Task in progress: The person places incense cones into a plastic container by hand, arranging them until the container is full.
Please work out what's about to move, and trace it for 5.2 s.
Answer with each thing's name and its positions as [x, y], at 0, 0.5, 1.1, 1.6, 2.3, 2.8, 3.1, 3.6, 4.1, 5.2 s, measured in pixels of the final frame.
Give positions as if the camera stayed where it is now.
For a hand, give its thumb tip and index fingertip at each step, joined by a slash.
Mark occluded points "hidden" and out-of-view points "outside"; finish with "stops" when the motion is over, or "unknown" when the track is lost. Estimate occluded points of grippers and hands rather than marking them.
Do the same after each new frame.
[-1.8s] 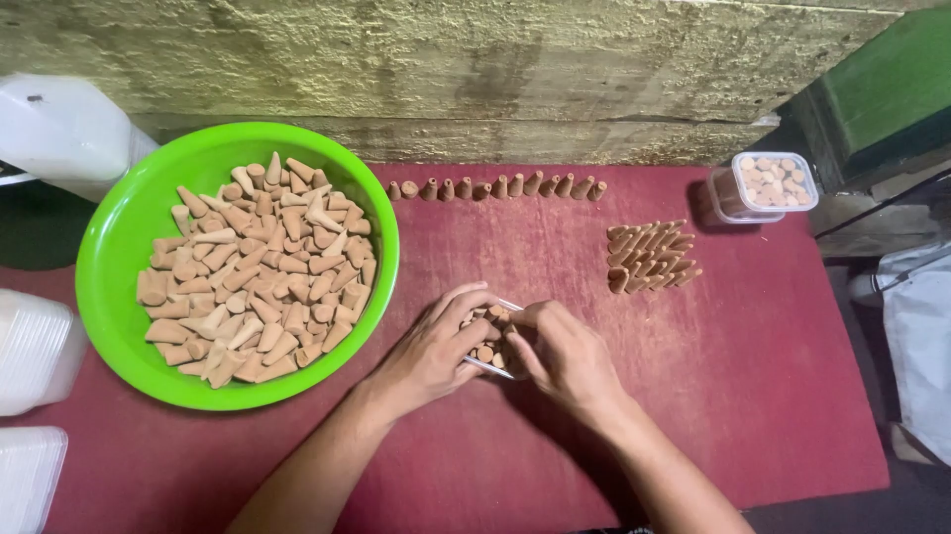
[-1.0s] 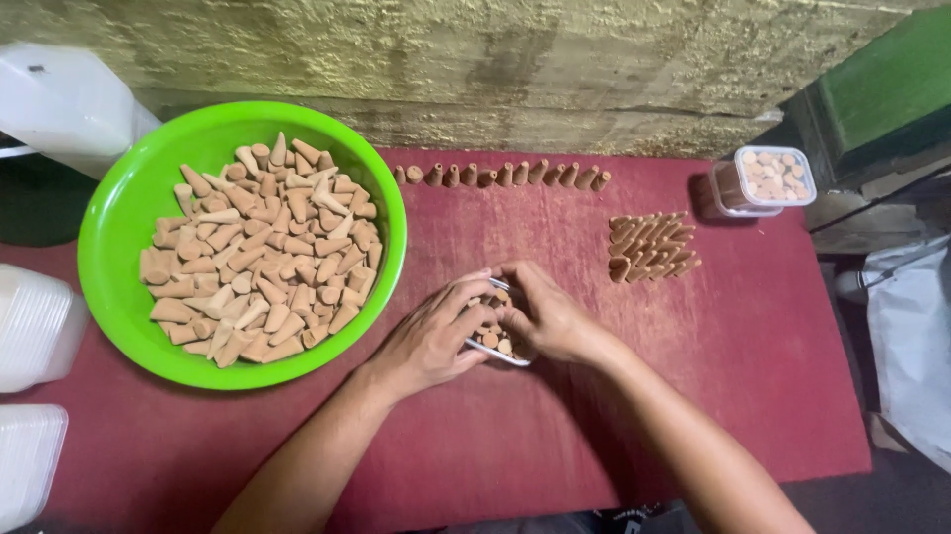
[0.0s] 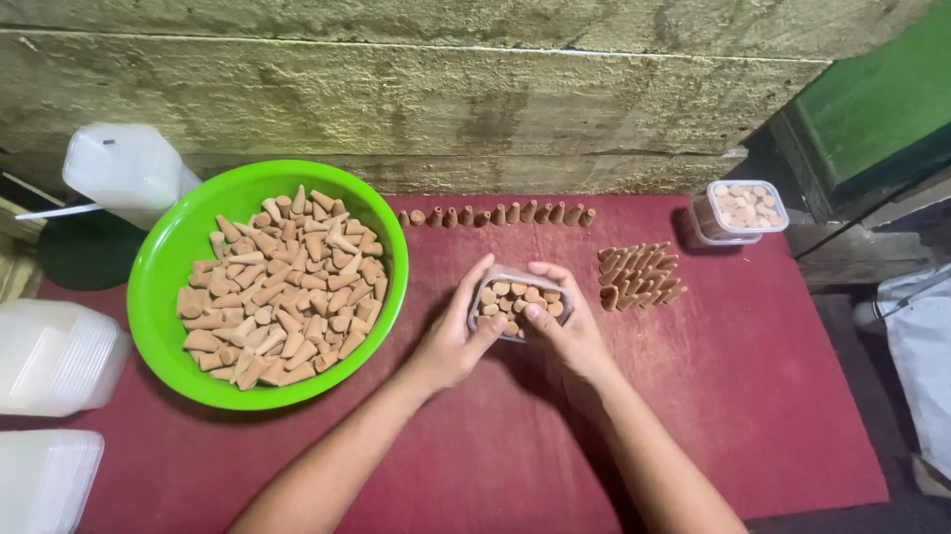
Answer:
clear plastic container of cones: [520, 306] [509, 318] [502, 325] [486, 305] [485, 323] [486, 312] [489, 320] [494, 331] stops
left hand: [503, 321]/[491, 255] [507, 309]/[501, 277] [489, 303]/[491, 291] [457, 283]/[475, 290] [482, 317]/[487, 286] [461, 294]/[484, 276] [449, 293]/[487, 280] [464, 299]/[476, 304] [455, 324]/[453, 298] [237, 464]/[251, 447]
right hand: [529, 304]/[538, 264] [509, 307]/[516, 278] [503, 311]/[504, 289] [494, 351]/[515, 276] [501, 351]/[489, 333] [504, 346]/[509, 285] [509, 348]/[517, 291] [511, 369]/[501, 293] [527, 371]/[517, 289] [358, 199]/[315, 178]

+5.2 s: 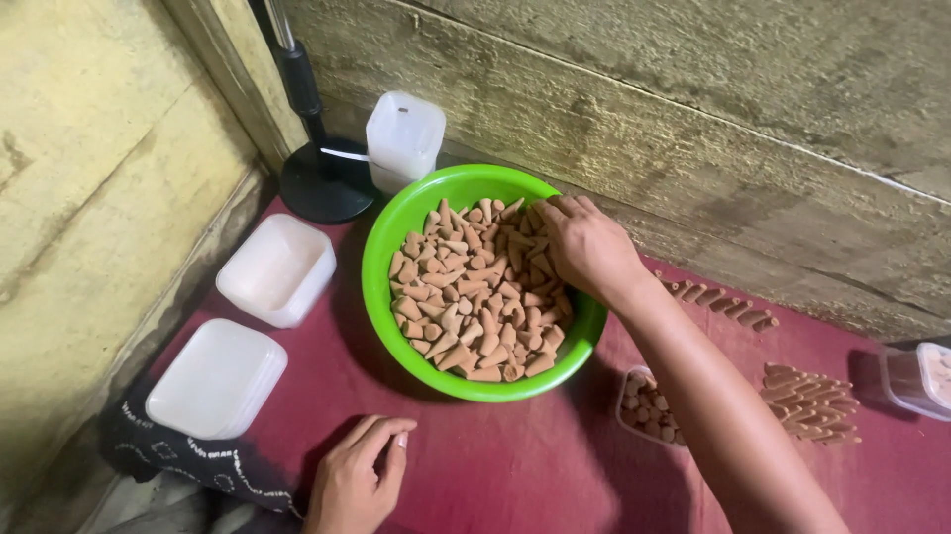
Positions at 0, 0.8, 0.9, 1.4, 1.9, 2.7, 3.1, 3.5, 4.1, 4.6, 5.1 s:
left hand: [398, 438]/[412, 427] [489, 275]/[503, 268] [529, 267]/[545, 249] [518, 274]/[530, 263] [536, 372]/[570, 331] [501, 245]/[514, 227] [501, 335]/[521, 321] [492, 270]/[510, 258] [546, 295]/[567, 275] [541, 275]/[537, 267] [536, 286]/[551, 270]
right hand: [573, 233]/[540, 199] [428, 385]/[420, 352] [458, 365]/[436, 357] [528, 397]/[519, 370] [547, 391]/[541, 381] [556, 393]/[557, 396] stops

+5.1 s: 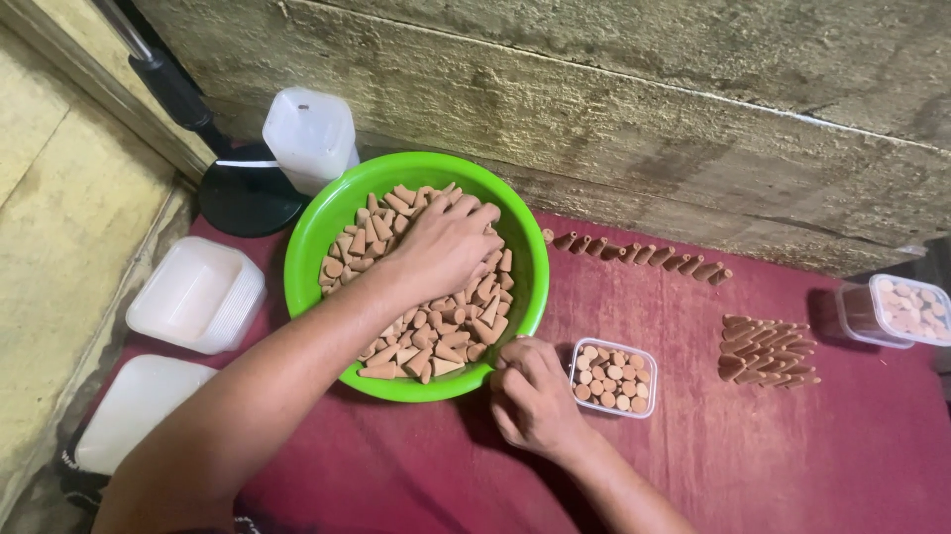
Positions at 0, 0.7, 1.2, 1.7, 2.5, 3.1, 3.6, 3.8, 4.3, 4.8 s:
brown incense cone: hidden hidden hidden [456, 285] [673, 318] hidden hidden hidden hidden hidden
left hand: [477, 272]/[491, 253] [470, 272]/[477, 262] [473, 270]/[485, 259] [477, 301]/[468, 295] [666, 320]/[667, 306] [590, 345]/[579, 340] stops
right hand: [498, 385]/[502, 384] [501, 384]/[504, 382] [500, 386]/[503, 384] [533, 429]/[528, 425] [676, 328]/[677, 307] [604, 370]/[605, 361] stops

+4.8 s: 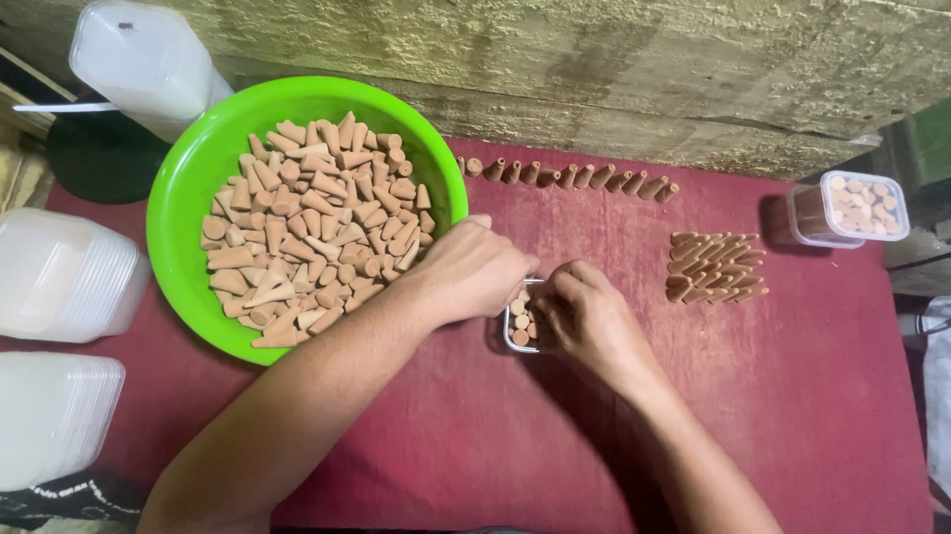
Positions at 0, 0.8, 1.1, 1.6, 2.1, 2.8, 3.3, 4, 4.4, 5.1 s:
clear plastic container of cones: [539, 316] [541, 318] [542, 317] [541, 317] [545, 316] [549, 316] [547, 316] [557, 320] [551, 318] [616, 403]
left hand: [527, 283]/[513, 282] [522, 287]/[507, 285] [522, 285]/[507, 284] [524, 287]/[508, 284] [517, 278]/[518, 273] [526, 344]/[528, 310] [521, 344]/[520, 321] [521, 359]/[539, 297] [515, 349]/[537, 273] [587, 424]/[585, 321]
right hand: [539, 309]/[542, 303] [538, 305]/[533, 296] [551, 322]/[530, 312] [543, 327]/[524, 308] [538, 358]/[550, 288] [547, 349]/[539, 307] [559, 350]/[558, 313] [573, 357]/[580, 305] [566, 353]/[559, 311] [611, 443]/[619, 377]

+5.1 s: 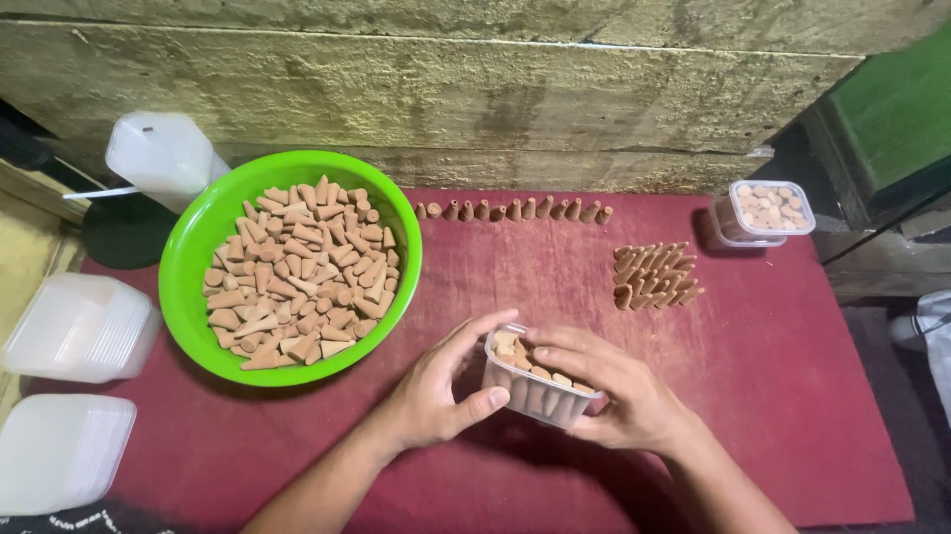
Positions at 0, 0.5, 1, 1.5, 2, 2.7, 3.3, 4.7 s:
clear plastic container of cones: [538, 378] [524, 355] [527, 357] [510, 371] [502, 350] stops
left hand: [507, 393]/[511, 315] [505, 351]/[501, 325] [509, 360]/[508, 331] [477, 374]/[499, 361] [467, 369]/[491, 347] [461, 322]/[485, 323] [490, 392]/[509, 350] [477, 385]/[483, 380]
right hand: [545, 419]/[538, 355] [539, 356]/[521, 329] [531, 365]/[518, 340] [529, 391]/[505, 378] [546, 357]/[517, 347] [549, 363]/[547, 346] [551, 346]/[550, 325] [501, 371]/[500, 352]

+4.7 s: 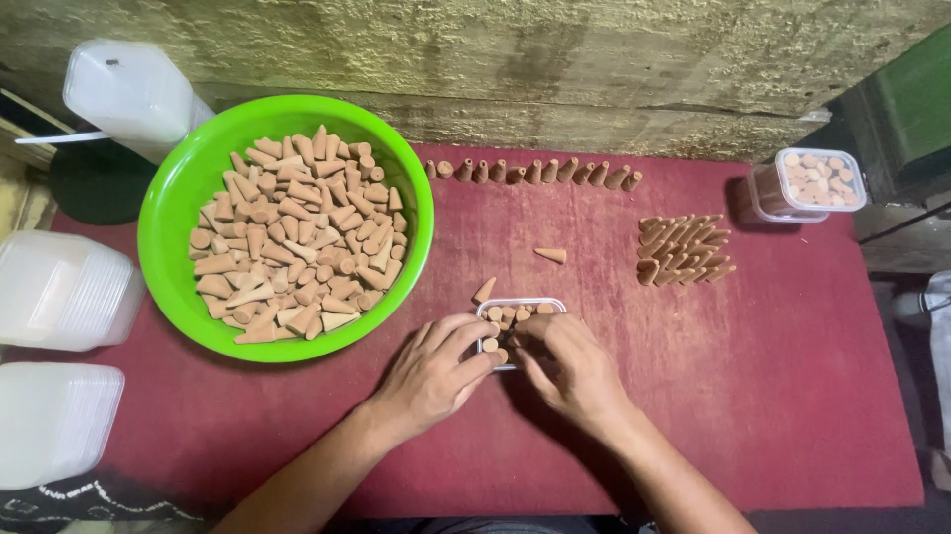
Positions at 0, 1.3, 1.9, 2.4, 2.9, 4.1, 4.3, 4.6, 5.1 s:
clear plastic container of cones: [520, 332] [519, 338] [527, 350] [523, 366] [519, 391] [537, 322] stops
brown incense cone: hidden hidden hidden [585, 326] [585, 326] hidden hidden hidden [576, 305]
left hand: [490, 365]/[497, 360] [495, 387]/[507, 298] [509, 335]/[513, 327] [501, 327]/[503, 351] [499, 344]/[507, 369] [507, 347]/[512, 311] [527, 361]/[524, 298] [516, 363]/[524, 309] [513, 356]/[522, 322]
right hand: [517, 352]/[516, 331] [516, 380]/[504, 319] [531, 344]/[515, 327] [534, 339]/[537, 364] [525, 353]/[530, 385] [574, 358]/[592, 319] [583, 349]/[588, 333] [587, 345]/[587, 328] [583, 310]/[576, 293]

